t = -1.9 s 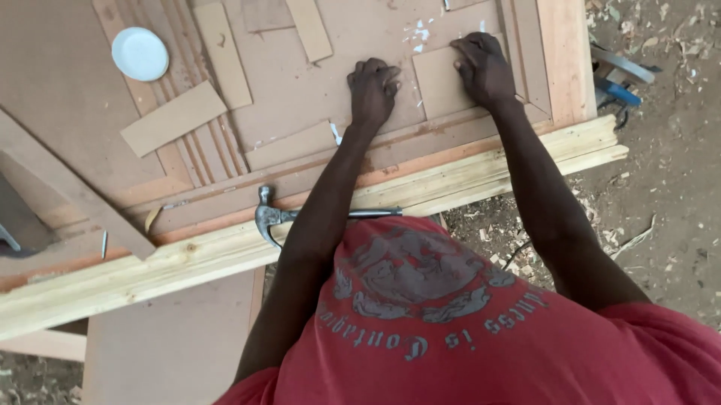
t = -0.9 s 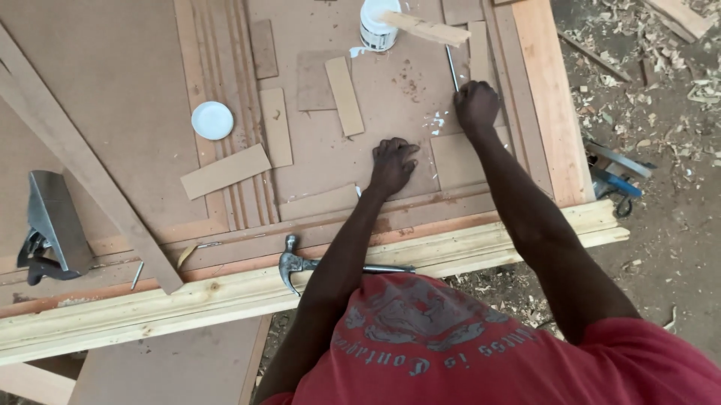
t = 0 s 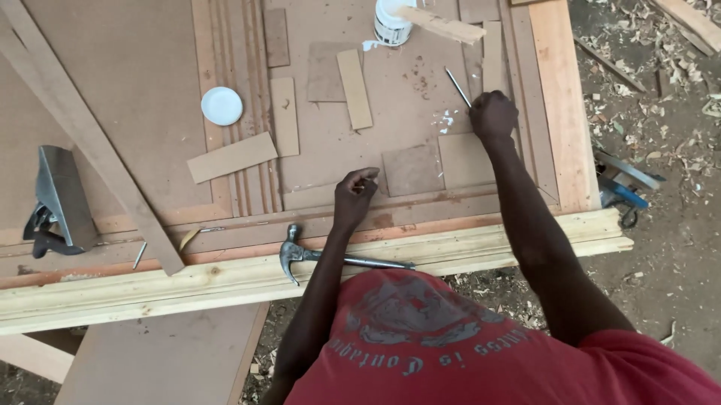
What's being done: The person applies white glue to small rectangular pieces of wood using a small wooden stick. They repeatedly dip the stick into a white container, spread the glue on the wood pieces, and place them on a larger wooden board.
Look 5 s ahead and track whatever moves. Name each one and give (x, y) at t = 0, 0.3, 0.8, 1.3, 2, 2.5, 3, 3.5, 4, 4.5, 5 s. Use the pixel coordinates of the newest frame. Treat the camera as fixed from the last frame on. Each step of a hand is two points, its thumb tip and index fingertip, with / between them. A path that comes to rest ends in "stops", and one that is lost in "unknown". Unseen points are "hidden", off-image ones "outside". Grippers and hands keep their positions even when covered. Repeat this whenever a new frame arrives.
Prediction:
silver pencil: (460, 90) (447, 97) (342, 176) (228, 194) (182, 174) stops
wooden glue stick: (442, 25) (442, 25) (442, 25) (442, 25) (442, 25) (442, 25) (442, 25) (420, 17) outside (441, 75) (445, 93)
brown rectangular wood piece: (478, 62) (478, 62) (478, 62) (480, 64) (382, 166) (362, 143) (328, 172) (311, 187) (330, 191) (374, 117) (385, 103)
notched light wood strip: (492, 56) (492, 56) (492, 56) (493, 52) (362, 135) (267, 195) (247, 210) stops
left hand: (374, 183)/(377, 170) (379, 183)/(380, 170) (356, 171)/(374, 173) (243, 190)/(237, 190) (281, 161)/(294, 155) (273, 186)/(281, 192) (311, 167)/(321, 155) (286, 190)/(282, 181) (306, 199)/(310, 196) (358, 132)/(367, 132) (361, 124)/(370, 124)
right hand: (480, 107)/(479, 114) (461, 123)/(463, 120) (462, 83)/(488, 69) (486, 85)/(502, 84) (424, 198)/(416, 180) (399, 146)/(390, 157) (356, 142)/(355, 144) (420, 38)/(434, 15) outside (450, 88)/(453, 79) (450, 101)/(441, 89)

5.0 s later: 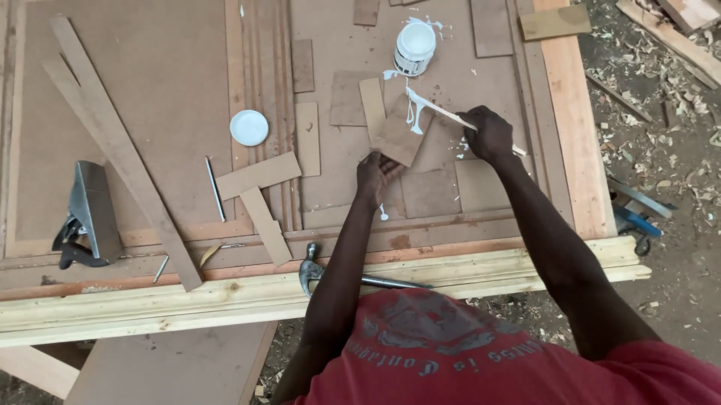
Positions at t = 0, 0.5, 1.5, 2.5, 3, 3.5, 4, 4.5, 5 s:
wooden glue stick: (462, 121) (447, 159) (448, 138) (447, 141) (430, 165) (451, 63) (465, 54) (456, 56) (456, 56)
brown rectangular wood piece: (404, 129) (405, 131) (401, 132) (400, 152) (403, 152) (402, 154) (421, 160) (488, 119) (496, 108)
left hand: (381, 148)/(389, 148) (377, 151)/(393, 151) (370, 152)/(383, 150) (367, 161)/(388, 157) (367, 161)/(388, 150) (369, 167)/(391, 164) (399, 173)/(410, 168) (494, 130)/(491, 125) (524, 137)/(509, 122)
right hand: (466, 129)/(457, 117) (459, 167)/(453, 156) (460, 156)/(454, 141) (452, 160)/(453, 142) (448, 183)/(440, 165) (469, 86)/(464, 85) (424, 64)/(410, 47) (555, 250)/(557, 238) (551, 251)/(557, 236)

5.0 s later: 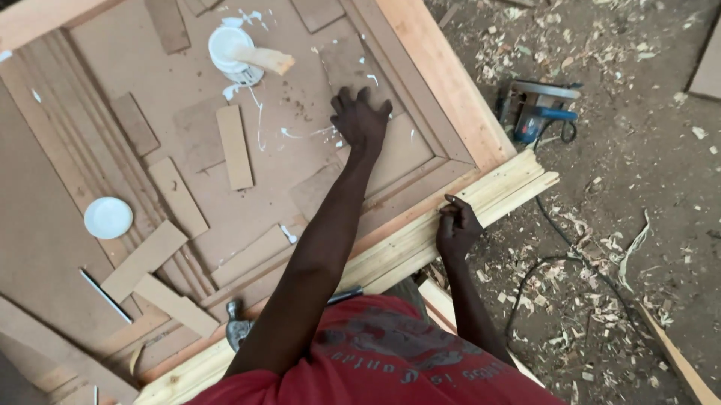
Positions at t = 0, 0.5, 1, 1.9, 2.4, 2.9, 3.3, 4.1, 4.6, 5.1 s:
wooden glue stick: (263, 58) (263, 58) (263, 58) (263, 58) (263, 58) (263, 58) (263, 58) (281, 60) outside (300, 52)
brown rectangular wood piece: (355, 79) (361, 80) (363, 79) (365, 85) (369, 86) stops
brown rectangular wood piece: (318, 12) (318, 12) hidden hidden hidden outside (318, 17) (269, 265) (200, 282) (239, 236)
left hand: (387, 103)/(367, 92) (380, 102)/(359, 89) (374, 109)/(353, 89) (355, 72)/(339, 61) (360, 76)/(341, 57) outside/(298, 15) (319, 31)/(315, 54) (285, 299)/(266, 264) (219, 301)/(213, 291) (241, 255)/(239, 242)
right hand: (451, 211)/(448, 195) (452, 211)/(447, 196) (457, 213)/(448, 195) (455, 211)/(446, 195) (456, 208)/(445, 196) (454, 207)/(446, 196) (457, 207)/(448, 198) (258, 90)/(241, 60) (246, 34)/(248, 21) (265, 93)/(270, 78)

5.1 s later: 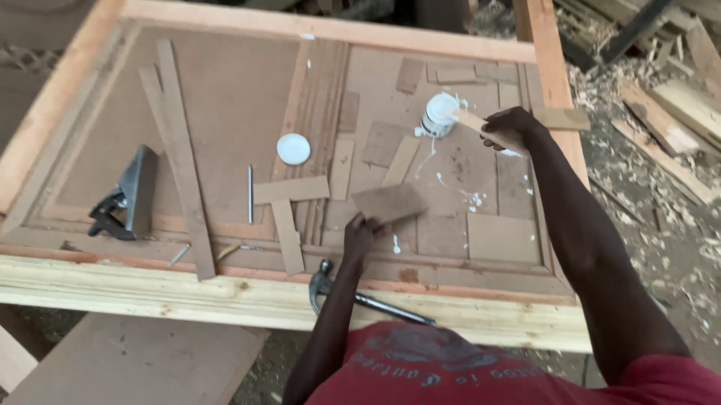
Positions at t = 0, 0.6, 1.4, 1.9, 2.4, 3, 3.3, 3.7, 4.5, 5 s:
wooden glue stick: (488, 130) (452, 205) (448, 205) (452, 190) (447, 186) (435, 195) (444, 185) (446, 179) (474, 108) (479, 118)
brown rectangular wood piece: (389, 204) (404, 180) (402, 189) (405, 184) (408, 178) (410, 182) (409, 187) (411, 184) (415, 188) (422, 186)
left hand: (376, 218)/(374, 212) (388, 199)/(394, 202) (380, 203)/(390, 206) (379, 196)/(392, 201) (379, 185)/(375, 175) (368, 190)/(381, 186) (383, 204)/(384, 195) (386, 201)/(387, 193) (397, 207)/(400, 205) (395, 209)/(391, 212)
right hand: (483, 130)/(485, 126) (462, 215)/(463, 204) (454, 205)/(452, 195) (451, 202)/(457, 185) (455, 196)/(452, 184) (445, 208)/(439, 195) (452, 201)/(450, 185) (455, 195)/(451, 182) (471, 115)/(467, 111) (446, 214)/(440, 211)

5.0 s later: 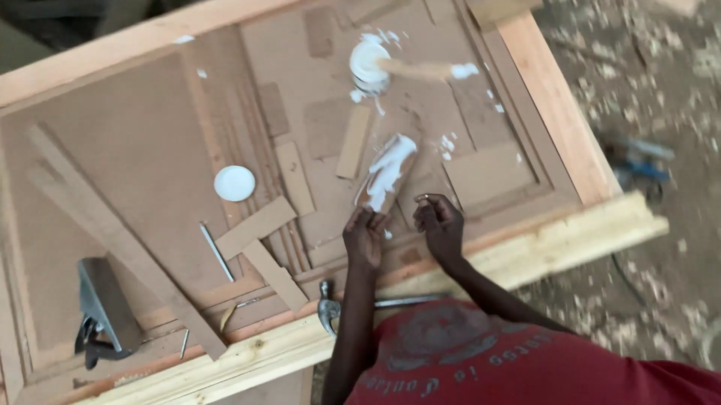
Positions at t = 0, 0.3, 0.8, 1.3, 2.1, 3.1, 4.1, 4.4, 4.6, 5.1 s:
brown rectangular wood piece: (388, 173) (439, 181) (436, 186) (483, 145) (496, 143) (502, 151) (505, 158) stops
short light wood strip: (368, 3) (368, 3) (368, 3) (368, 3) (368, 3) (368, 3) (368, 3) (368, 3) (368, 3) (343, 19)
small brown wood piece: (320, 32) (320, 32) (320, 32) (320, 32) (320, 32) (320, 32) (320, 32) (320, 32) (320, 32) (305, 43)
wide brown wood piece: (345, 8) (345, 8) (345, 8) (345, 8) (345, 8) (345, 8) (345, 8) (345, 8) (345, 8) (328, 5)
left hand: (371, 210)/(367, 216) (407, 212)/(405, 215) (411, 225)/(411, 228) (427, 234)/(441, 226) (397, 243)/(403, 231) (394, 235)/(399, 223) (390, 149)/(385, 158) (387, 149)/(384, 158) (387, 150)/(383, 156) (393, 148)/(389, 155)
right hand: (425, 202)/(417, 201) (459, 198)/(450, 187) (445, 191)/(442, 184) (462, 162)/(485, 151) (476, 165)/(516, 149) (491, 173)/(510, 164) (447, 34)/(445, 20) (415, 1)/(419, 1) outside (354, 2)/outside

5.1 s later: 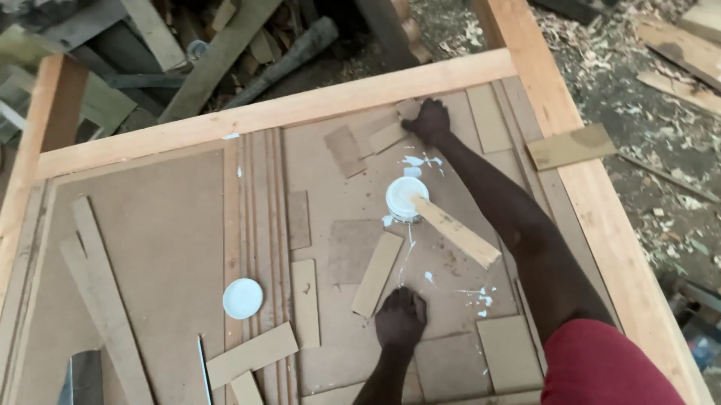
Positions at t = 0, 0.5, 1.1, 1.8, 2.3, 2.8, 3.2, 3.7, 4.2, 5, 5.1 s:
wooden glue stick: (456, 231) (456, 231) (456, 231) (456, 231) (456, 231) (456, 231) (456, 231) (454, 224) (464, 220) (446, 353) (454, 378)
light rectangular wood piece: (489, 118) (489, 118) (489, 118) (489, 118) (484, 114) (533, 158) outside outside outside (374, 377) (381, 370)
short light wood strip: (386, 136) (327, 173) (327, 173) (327, 173) (327, 173) (327, 173) (327, 173) (327, 173) (327, 173) hidden hidden
small brown wood piece: (346, 151) (301, 163) (301, 163) (301, 163) (301, 163) (301, 163) (301, 163) (301, 163) (301, 163) hidden hidden
wide brown wood piece: (372, 127) (365, 173) (359, 165) (353, 179) (362, 180) (362, 180) (362, 180) (362, 180) (362, 180) hidden hidden
narrow brown wood piece: (417, 116) (367, 146) (354, 217) stops
tiny light wood offcut: (407, 109) (344, 137) (315, 241) stops
left hand: (414, 296)/(409, 303) (412, 292)/(408, 297) (414, 292)/(410, 296) (413, 291)/(409, 296) (414, 293)/(410, 299) (414, 292)/(405, 308) outside/(390, 383) outside outside (350, 361)/(369, 343) (351, 360)/(368, 343)
right hand: (400, 123)/(424, 110) (354, 139)/(347, 130) (372, 178)/(369, 152) (363, 181)/(378, 162) (484, 126)/(501, 119) (586, 135)/(582, 134) outside/(390, 390) (449, 232)/(449, 210) (446, 214)/(449, 213) (476, 380)/(475, 357) (469, 389)/(465, 371)

